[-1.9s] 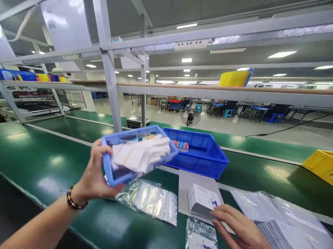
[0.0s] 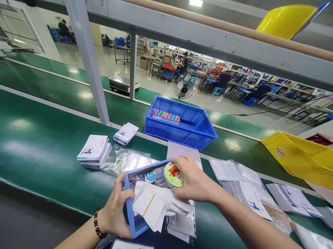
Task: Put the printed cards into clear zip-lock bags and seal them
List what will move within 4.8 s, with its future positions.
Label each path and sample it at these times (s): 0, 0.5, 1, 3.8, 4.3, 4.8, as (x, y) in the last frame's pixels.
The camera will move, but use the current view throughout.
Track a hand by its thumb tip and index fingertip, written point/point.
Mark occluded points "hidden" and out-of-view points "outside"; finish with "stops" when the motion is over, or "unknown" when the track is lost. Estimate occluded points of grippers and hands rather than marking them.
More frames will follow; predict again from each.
small light-blue plastic tray: (152, 196) (120, 85) outside outside outside outside
round green spool with red label: (174, 175) (228, 162) (206, 175) hidden hidden hidden
left hand: (138, 222)/(134, 196) (108, 116)/(64, 61) outside unknown
right hand: (176, 187)/(170, 164) (219, 169)/(211, 142) (204, 188)/(192, 160) unknown

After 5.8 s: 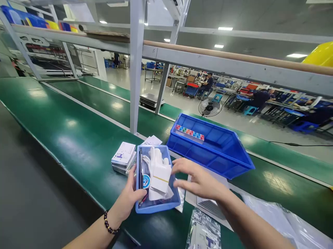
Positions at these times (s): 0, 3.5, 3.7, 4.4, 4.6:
small light-blue plastic tray: (156, 178) (214, 36) (218, 39) stops
left hand: (146, 187)/(139, 162) (192, 11)/(183, 20) (201, 66)/(214, 32) (186, 170)/(181, 172) (173, 196)/(168, 195)
right hand: (173, 183)/(171, 175) (232, 50)/(245, 29) (235, 73)/(243, 51) outside (235, 248)/(228, 244)

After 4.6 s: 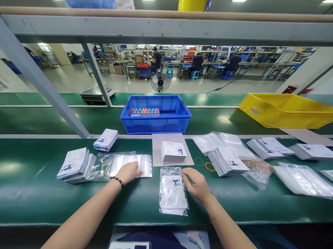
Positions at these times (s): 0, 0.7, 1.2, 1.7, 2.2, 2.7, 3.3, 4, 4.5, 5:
clear zip-lock bag: (140, 166) (172, 192) (171, 189) (168, 186) (171, 186) (169, 189) (170, 188) (169, 187) (172, 191) (172, 191)
white card with purple print: (174, 149) (174, 149) (174, 149) (174, 149) (174, 149) (183, 145) (170, 196) (171, 195) stops
clear zip-lock bag: hidden hidden hidden hidden hidden hidden hidden hidden (143, 166) (162, 170)
left hand: (141, 171)/(137, 172) (167, 174)/(165, 182) (167, 168)/(164, 176) (164, 168)/(159, 175) (165, 175)/(163, 179) (169, 178)/(168, 183) (169, 172)/(170, 174) (169, 172)/(169, 176) (143, 167)/(140, 171) (156, 169)/(154, 176)
right hand: (184, 175)/(179, 175) (167, 172)/(161, 170) (168, 171)/(169, 176) (167, 174)/(166, 169) (178, 166)/(176, 165) (193, 152)/(193, 148) (176, 180)/(175, 182) (171, 172)/(173, 176) (177, 164)/(177, 169) (168, 172)/(165, 169)

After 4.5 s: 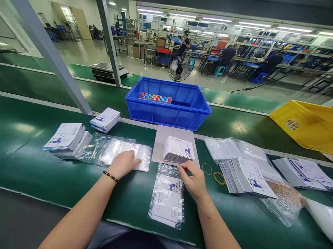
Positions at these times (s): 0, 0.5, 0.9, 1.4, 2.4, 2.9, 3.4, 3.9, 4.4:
clear zip-lock bag: (139, 157) (161, 168) (165, 191) (164, 197) (168, 195) (168, 196) (165, 194) stops
white card with purple print: (180, 147) (180, 147) (180, 147) (180, 147) (180, 147) (183, 154) (163, 199) (166, 196) (167, 198)
left hand: (140, 159)/(135, 162) (154, 166)/(150, 172) (168, 162)/(167, 171) (167, 170)/(162, 177) (163, 169)/(160, 174) (167, 175)/(167, 180) (170, 171)/(170, 168) (169, 169)/(168, 172) (171, 171)/(169, 176)
right hand: (180, 166)/(179, 172) (168, 173)/(164, 168) (172, 171)/(166, 162) (170, 169)/(171, 178) (184, 161)/(185, 151) (199, 157)/(199, 151) (173, 179)/(173, 183) (174, 170)/(176, 175) (172, 171)/(171, 176)

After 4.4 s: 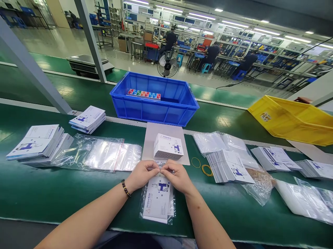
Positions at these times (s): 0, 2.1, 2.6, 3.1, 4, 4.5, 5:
clear zip-lock bag: hidden (172, 185) (171, 184) (179, 191) (155, 198) (145, 179) (150, 188)
white card with purple print: (170, 145) (170, 145) (170, 145) (170, 145) (168, 162) (164, 174) (158, 187)
right hand: (162, 169)/(161, 174) (158, 168)/(159, 172) (155, 168)/(155, 167) (170, 164)/(169, 165) (181, 155)/(180, 150) unknown

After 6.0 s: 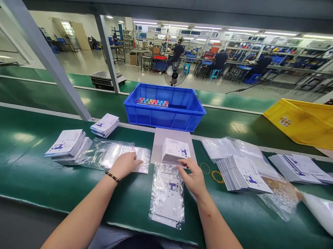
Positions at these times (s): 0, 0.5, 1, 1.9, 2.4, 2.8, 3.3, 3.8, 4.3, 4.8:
clear zip-lock bag: (139, 159) (159, 172) (164, 193) (165, 193) (165, 191) (167, 191) (168, 192) (162, 197) (167, 194) (165, 194)
white card with purple print: (177, 149) (177, 149) (177, 149) (177, 149) (177, 149) (177, 149) (179, 148) (177, 166) (167, 198) (164, 199)
left hand: (141, 160)/(137, 163) (153, 165)/(147, 173) (167, 163)/(165, 173) (167, 165)/(160, 173) (161, 171)/(159, 173) (163, 173)/(162, 176) (168, 170)/(170, 155) (167, 173)/(167, 177) (169, 172)/(167, 173) (169, 173)/(168, 177)
right hand: (179, 165)/(177, 162) (166, 172)/(163, 171) (169, 171)/(164, 163) (170, 170)/(169, 165) (174, 175)/(176, 177) (185, 157)/(185, 150) (189, 157)/(189, 150) (188, 160)/(187, 155) (174, 175)/(171, 169) (171, 173)/(172, 177)

